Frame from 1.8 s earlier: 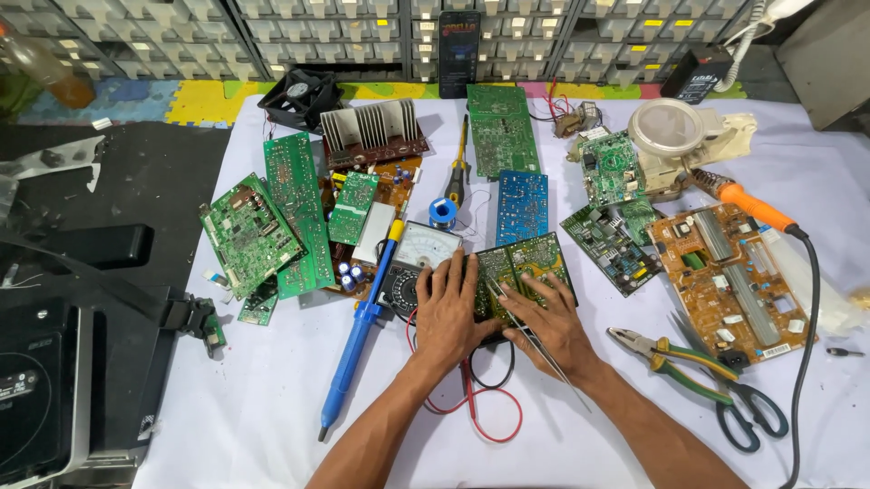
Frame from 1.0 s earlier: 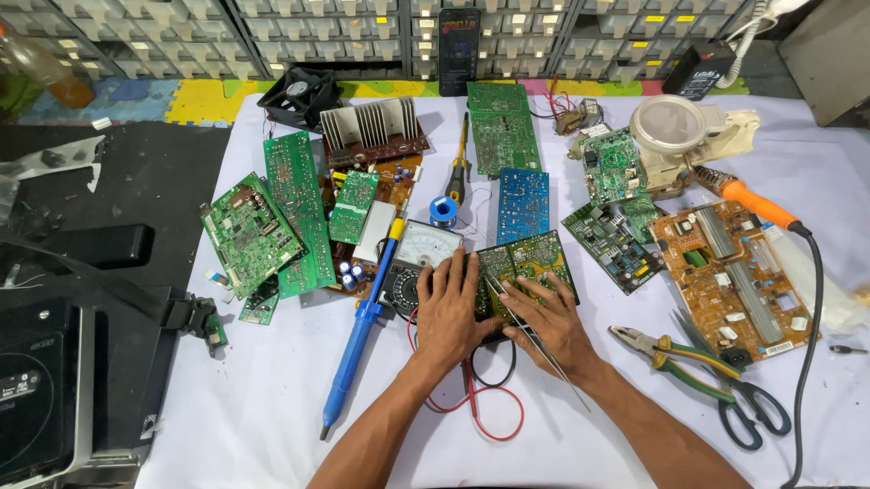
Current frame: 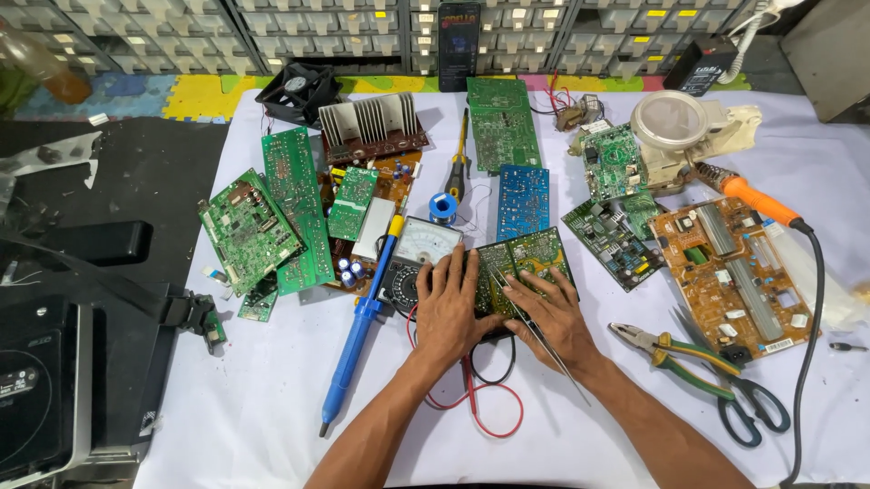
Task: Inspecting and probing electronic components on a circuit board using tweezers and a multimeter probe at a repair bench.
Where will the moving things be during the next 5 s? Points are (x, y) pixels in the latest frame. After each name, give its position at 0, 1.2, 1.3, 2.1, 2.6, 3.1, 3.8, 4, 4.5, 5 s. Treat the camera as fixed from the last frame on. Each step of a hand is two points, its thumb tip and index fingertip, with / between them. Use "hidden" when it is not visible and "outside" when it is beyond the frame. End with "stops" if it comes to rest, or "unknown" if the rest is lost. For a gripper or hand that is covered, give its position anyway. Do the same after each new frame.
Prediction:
left hand: (502, 320)/(475, 250) (499, 321)/(473, 248) (499, 322)/(474, 248) (501, 322)/(466, 248) (491, 318)/(471, 248) (493, 319)/(471, 247) (499, 323)/(470, 245) (493, 319)/(470, 244) (484, 316)/(469, 243) (494, 316)/(469, 244)
right hand: (505, 323)/(501, 289) (504, 326)/(497, 293) (502, 326)/(497, 293) (501, 322)/(498, 293) (493, 306)/(490, 285) (494, 318)/(487, 296) (496, 313)/(491, 291) (493, 318)/(486, 298) stops

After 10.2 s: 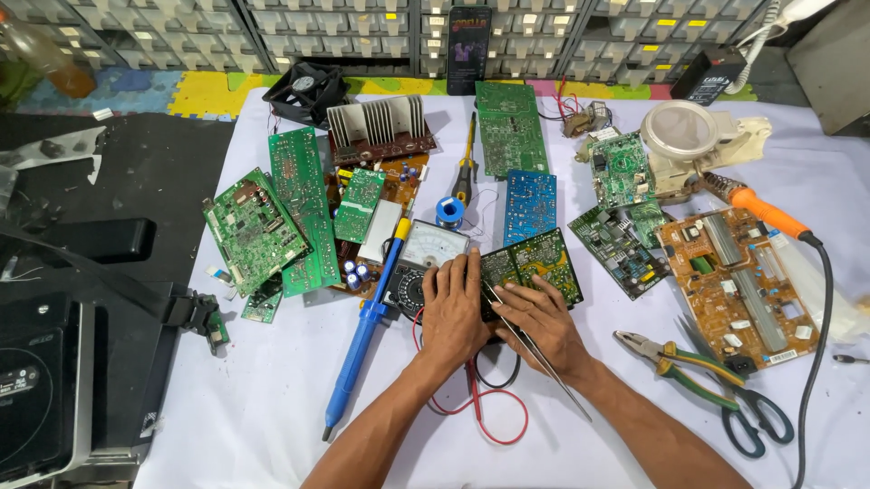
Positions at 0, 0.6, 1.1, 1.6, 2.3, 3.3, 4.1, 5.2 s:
left hand: (496, 326)/(475, 250) (501, 327)/(475, 250) (514, 346)/(518, 270) (550, 447)/outside (486, 283)/(484, 283) (487, 313)/(475, 268) (488, 322)/(469, 261) (489, 321)/(469, 262)

